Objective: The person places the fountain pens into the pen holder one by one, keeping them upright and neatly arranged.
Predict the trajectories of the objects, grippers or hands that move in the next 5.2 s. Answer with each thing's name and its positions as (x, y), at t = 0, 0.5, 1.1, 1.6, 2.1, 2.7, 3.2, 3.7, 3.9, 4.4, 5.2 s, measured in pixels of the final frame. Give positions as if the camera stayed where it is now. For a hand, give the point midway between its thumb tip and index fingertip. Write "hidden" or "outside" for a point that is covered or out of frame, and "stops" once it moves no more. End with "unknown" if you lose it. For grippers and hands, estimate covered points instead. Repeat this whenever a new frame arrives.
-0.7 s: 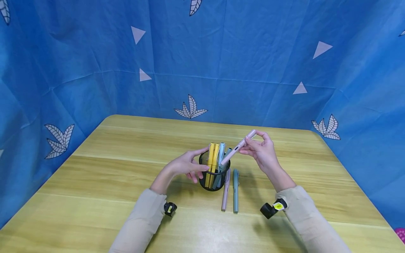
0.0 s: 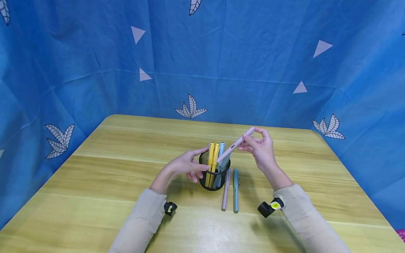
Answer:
pale lilac fountain pen: (235, 145) (231, 144) (226, 148) (224, 149) (222, 151) (220, 157) (217, 162) stops
right hand: (248, 131) (243, 130) (239, 132) (235, 133) (232, 135) (227, 140) (225, 144) (225, 143) (225, 145) (228, 143) (237, 147)

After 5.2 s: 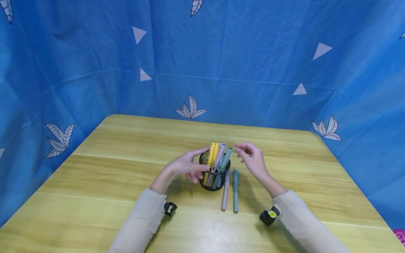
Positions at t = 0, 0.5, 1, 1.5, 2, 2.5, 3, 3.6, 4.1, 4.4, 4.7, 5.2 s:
teal fountain pen: (235, 191) (235, 191) (235, 191) (235, 191) (235, 191) (235, 191) (235, 191) (236, 191) (237, 192) (238, 190) (239, 185) (241, 182)
right hand: (237, 148) (241, 153) (241, 160) (239, 166) (238, 170) (237, 173) (234, 175) (233, 178) (235, 179) (236, 177) (237, 172) (240, 168)

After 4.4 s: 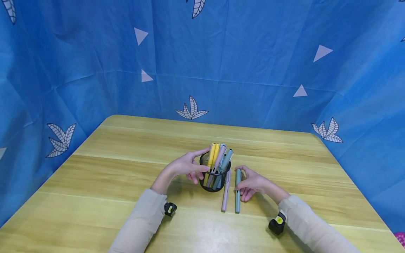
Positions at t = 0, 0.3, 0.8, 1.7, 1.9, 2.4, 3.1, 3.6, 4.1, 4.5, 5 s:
teal fountain pen: (238, 190) (239, 186) (241, 182) (242, 172) (243, 171) (242, 167) (242, 153) (240, 150) (236, 151) (234, 151) (233, 154)
right hand: (236, 178) (238, 173) (240, 169) (244, 157) (245, 156) (246, 150) (250, 137) (250, 133) (246, 135) (245, 138) (241, 140)

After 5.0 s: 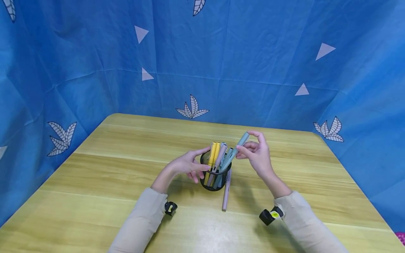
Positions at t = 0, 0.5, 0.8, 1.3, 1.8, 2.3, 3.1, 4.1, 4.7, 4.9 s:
teal fountain pen: (234, 153) (231, 156) (230, 158) (225, 162) (223, 166) stops
right hand: (242, 139) (239, 141) (237, 143) (235, 149) (233, 151) (236, 147) (237, 153) (236, 163) (233, 170) (232, 171)

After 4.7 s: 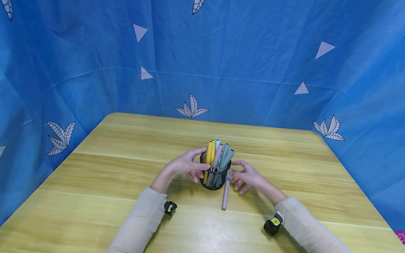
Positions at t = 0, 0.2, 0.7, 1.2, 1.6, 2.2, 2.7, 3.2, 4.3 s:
right hand: (232, 169) (231, 170) (229, 173) (227, 175) (229, 176) (230, 175) (230, 177) (230, 175) (237, 170)

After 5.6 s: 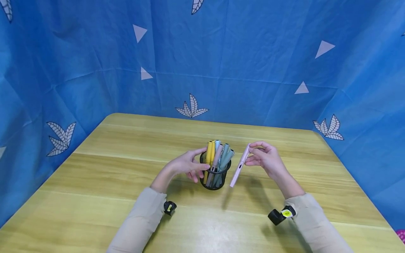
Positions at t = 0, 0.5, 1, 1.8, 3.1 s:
pale lilac fountain pen: (240, 165) (239, 156) (235, 150) (227, 152) (218, 163)
right hand: (249, 149) (250, 140) (248, 133) (237, 137) (229, 144)

